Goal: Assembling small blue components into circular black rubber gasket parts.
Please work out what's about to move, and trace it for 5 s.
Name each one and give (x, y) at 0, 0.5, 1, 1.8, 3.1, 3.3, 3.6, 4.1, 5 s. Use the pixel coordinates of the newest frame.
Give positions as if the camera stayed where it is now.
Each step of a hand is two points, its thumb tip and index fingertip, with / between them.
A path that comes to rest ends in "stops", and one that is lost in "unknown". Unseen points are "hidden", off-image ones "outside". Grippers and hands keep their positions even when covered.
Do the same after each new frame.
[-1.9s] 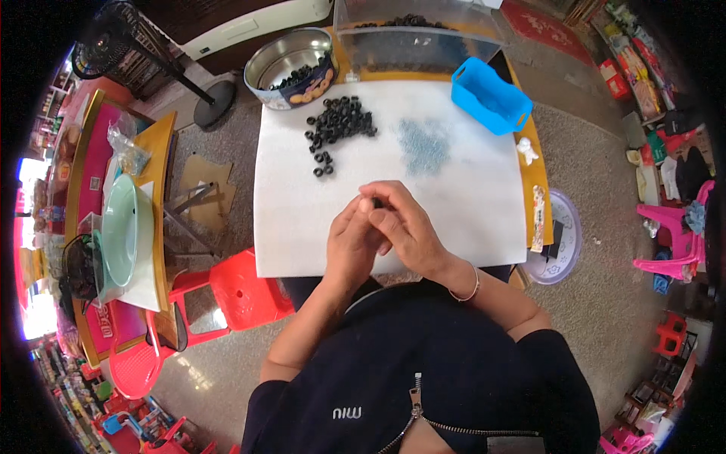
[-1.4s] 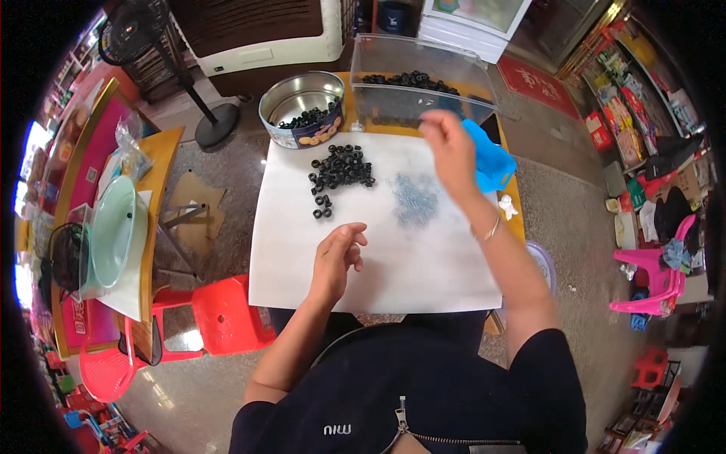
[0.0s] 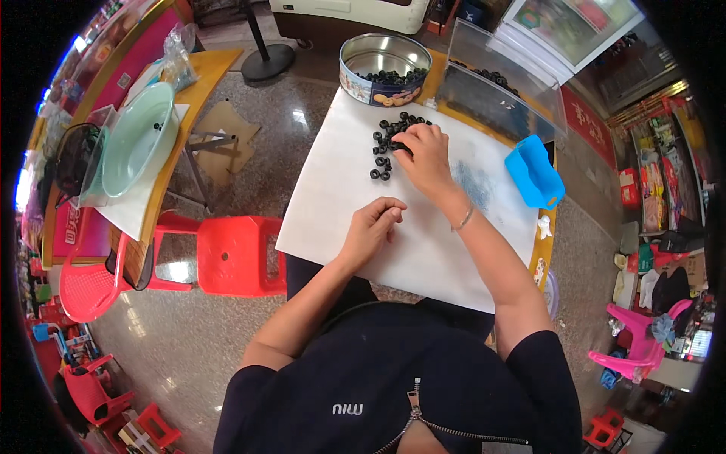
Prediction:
black rubber gasket: (396, 145) (425, 213) (436, 235) (425, 240) (416, 225) (418, 225) (423, 230) (417, 219) (420, 220)
tiny blue component: hidden hidden hidden (439, 247) (449, 234) (425, 230) hidden hidden hidden
left hand: (397, 210)/(403, 209) (415, 213)/(424, 209) (427, 232)/(435, 225) (419, 239)/(430, 236) (411, 224)/(420, 218) (412, 225)/(422, 219) (418, 228)/(429, 223) (411, 219)/(422, 213) (413, 220)/(425, 214)
right hand: (400, 152)/(397, 141) (428, 225)/(429, 203) (445, 242)/(446, 229) (442, 254)/(445, 249) (456, 239)/(454, 236) (433, 236)/(433, 235) (432, 230)/(438, 233) (411, 170)/(409, 162) (404, 170)/(401, 163)

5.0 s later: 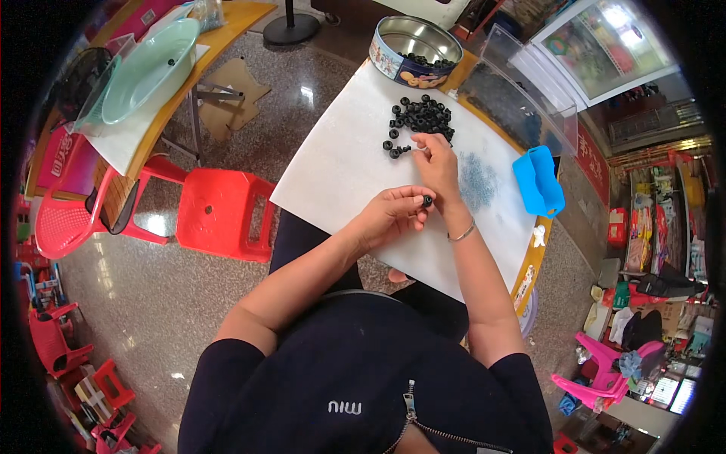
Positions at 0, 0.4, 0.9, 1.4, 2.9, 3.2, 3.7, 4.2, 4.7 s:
black rubber gasket: (427, 201) (427, 201) (425, 201) (427, 206) hidden (423, 207) (424, 213) (426, 219) (427, 226)
small black plug: (406, 149) (432, 155) (436, 201) (435, 206) hidden hidden hidden hidden hidden
left hand: (420, 199)/(432, 196) (420, 199)/(432, 196) (418, 200)/(428, 197) (422, 205)/(432, 201) (424, 205)/(432, 204) (419, 200)/(427, 201) (425, 217)/(434, 214) (421, 220)/(423, 222) (419, 214)/(428, 219)
right hand: (416, 151)/(414, 144) (433, 159)/(429, 147) (439, 207)/(439, 196) (438, 212)/(440, 204) (433, 219)/(436, 211) (434, 217)/(434, 208) (428, 214)/(427, 199) (428, 210)/(421, 205) (426, 234)/(428, 215)

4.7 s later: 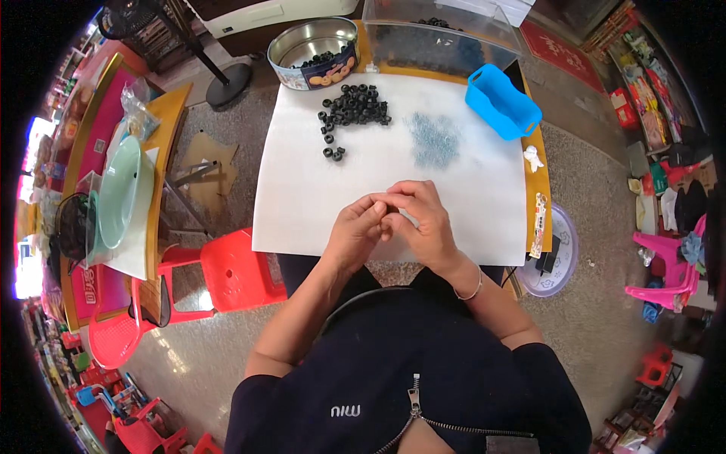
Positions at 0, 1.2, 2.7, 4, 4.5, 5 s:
black rubber gasket: (391, 209) (401, 230) (396, 217) stops
left hand: (378, 201)/(393, 201) (401, 236)/(409, 226) (388, 215)/(402, 215) stops
right hand: (394, 217)/(384, 199) (414, 233)/(411, 224) (411, 225)/(406, 215) (412, 229)/(405, 219) (412, 227)/(404, 214) (413, 223)/(405, 212)

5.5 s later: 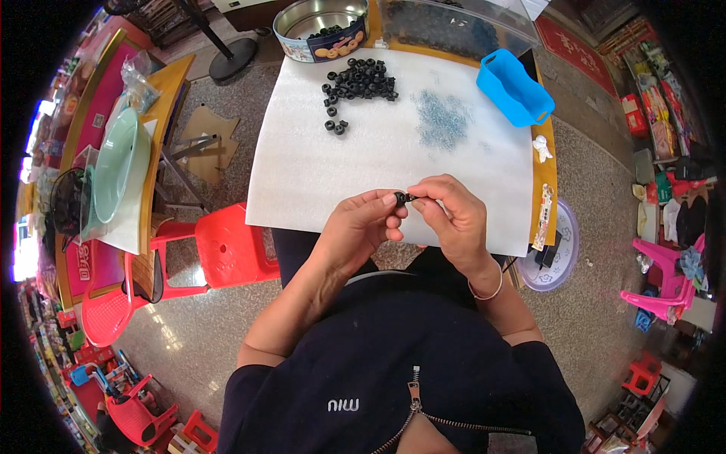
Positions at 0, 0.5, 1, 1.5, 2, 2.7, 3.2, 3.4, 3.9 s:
left hand: (388, 195)/(403, 199) (391, 196)/(405, 198) (395, 197)/(405, 192) (397, 198)/(405, 191) (401, 207)/(409, 215) (389, 195)/(408, 201) (389, 192)/(410, 203) (380, 186)/(408, 201) (391, 190)/(413, 201)
right hand: (423, 201)/(415, 191) (421, 203)/(409, 193) (417, 204)/(409, 190) (413, 206)/(407, 189) (406, 217)/(407, 206) (399, 215)/(398, 194) (399, 207)/(388, 189) (399, 203)/(387, 191) (412, 182)/(385, 179)

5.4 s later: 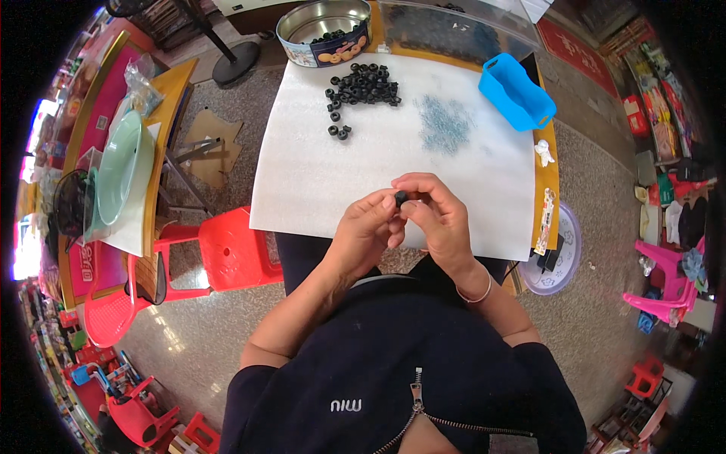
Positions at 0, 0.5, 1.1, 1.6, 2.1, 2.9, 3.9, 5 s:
black rubber gasket: (402, 197) (403, 200) (399, 199) (402, 205) hidden hidden (419, 177) hidden
left hand: (388, 195)/(408, 197) (395, 201)/(405, 197) (393, 206)/(397, 197) (397, 207)/(403, 199) (394, 194)/(405, 193) (408, 228)/(409, 236) (403, 166)/(421, 181) (388, 136)/(399, 134)
right hand: (407, 207)/(403, 189) (408, 209)/(406, 187) (412, 206)/(403, 186) (412, 200)/(407, 197) (402, 205)/(397, 187) (411, 226)/(399, 215) (422, 180)/(415, 170) (376, 104)/(370, 90)

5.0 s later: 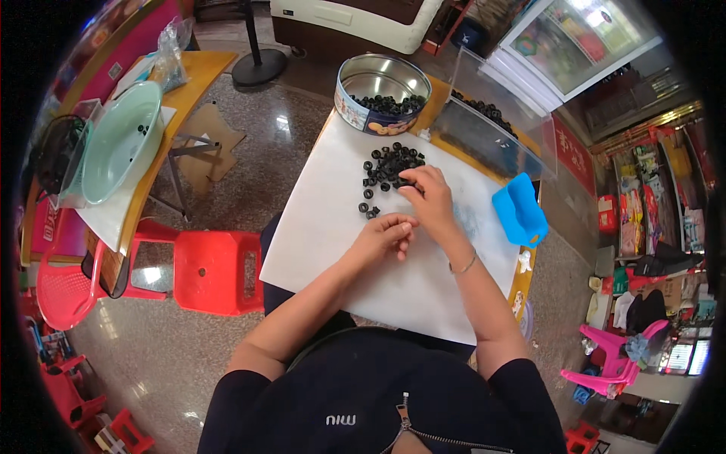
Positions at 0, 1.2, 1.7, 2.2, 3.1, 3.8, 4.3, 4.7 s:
black rubber gasket: (404, 182) (385, 219) (407, 251) (409, 257) (395, 254) stops
small black plug: hidden hidden hidden hidden (376, 208) (405, 245) (404, 252) hidden
tiny blue component: hidden hidden (435, 256) (418, 262) hidden hidden hidden hidden
left hand: (409, 226)/(416, 225) (378, 202)/(389, 213) (405, 244)/(414, 244) (406, 257)/(414, 253) (390, 252)/(400, 250) (386, 242)/(396, 238) (390, 246)/(398, 242) (391, 246)/(398, 243)
right hand: (406, 191)/(405, 176) (482, 261)/(487, 257) (436, 261)/(440, 254) (424, 266)/(425, 260) (380, 213)/(379, 200) (411, 248)/(407, 242) (408, 254)/(406, 247) (410, 254)/(406, 246)

